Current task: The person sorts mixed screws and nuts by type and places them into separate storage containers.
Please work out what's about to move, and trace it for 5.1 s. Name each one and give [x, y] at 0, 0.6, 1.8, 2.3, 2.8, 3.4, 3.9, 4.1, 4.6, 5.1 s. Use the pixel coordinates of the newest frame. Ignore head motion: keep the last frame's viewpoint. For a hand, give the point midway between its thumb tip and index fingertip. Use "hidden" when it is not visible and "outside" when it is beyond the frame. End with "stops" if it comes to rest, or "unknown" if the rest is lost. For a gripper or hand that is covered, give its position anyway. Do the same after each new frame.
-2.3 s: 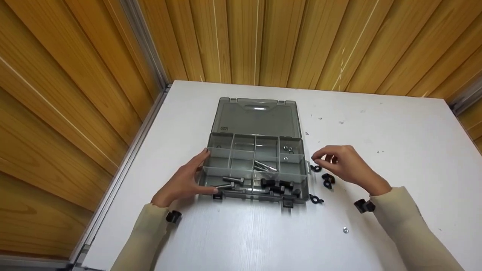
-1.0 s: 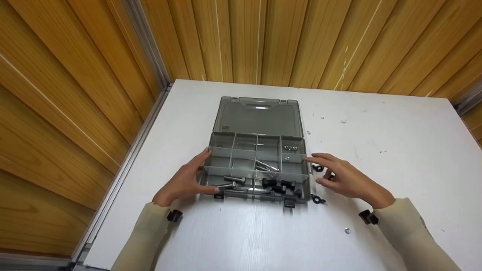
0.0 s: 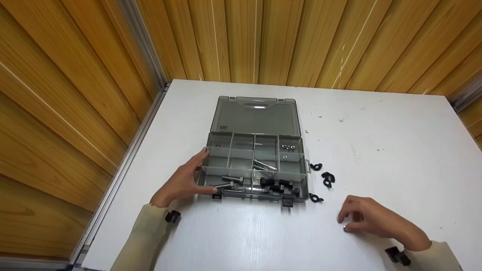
small silver hex nut: [345, 228] [345, 229] [324, 182] [304, 156] [293, 146] [292, 146] hidden hidden hidden hidden
right hand: [346, 230] [349, 232] [329, 187] [312, 166] [301, 158] [299, 158] [303, 159] [310, 158] [321, 169] [322, 169]

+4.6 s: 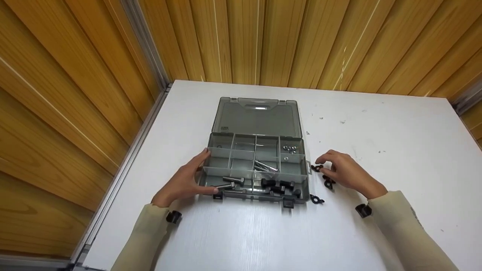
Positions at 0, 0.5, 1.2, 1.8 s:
black wing nut: [317, 168] [316, 169] [318, 153] [293, 148]
right hand: [322, 170] [324, 171] [323, 160] [301, 148]

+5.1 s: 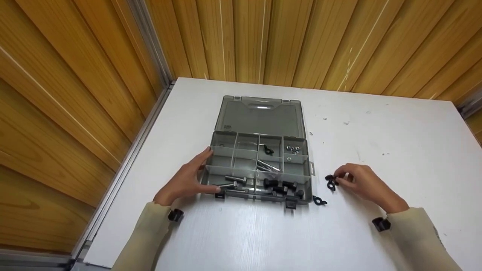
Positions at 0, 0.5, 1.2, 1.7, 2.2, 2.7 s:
black wing nut: [331, 178] [334, 174] [320, 153] [291, 146] [270, 144] [266, 149]
right hand: [340, 182] [341, 179] [326, 158] [298, 150] [279, 152] [275, 156]

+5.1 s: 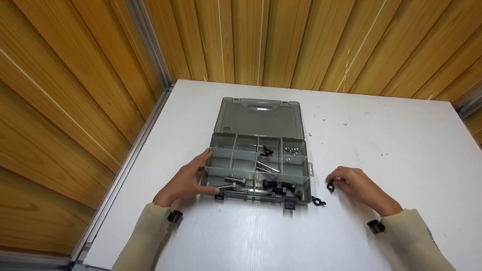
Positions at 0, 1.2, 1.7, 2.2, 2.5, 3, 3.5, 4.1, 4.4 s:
black wing nut: [331, 186] [288, 145] [271, 147] [270, 151] [271, 151] stops
right hand: [335, 186] [294, 151] [278, 155] [277, 158] [278, 157] [291, 159] [313, 181] [323, 203] [323, 203]

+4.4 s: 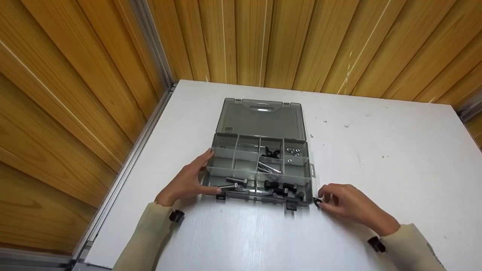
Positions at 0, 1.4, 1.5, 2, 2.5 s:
black wing nut: [318, 202] [324, 201] [326, 198] [303, 160] [274, 144]
right hand: [324, 205] [332, 203] [334, 202] [310, 166] [281, 153]

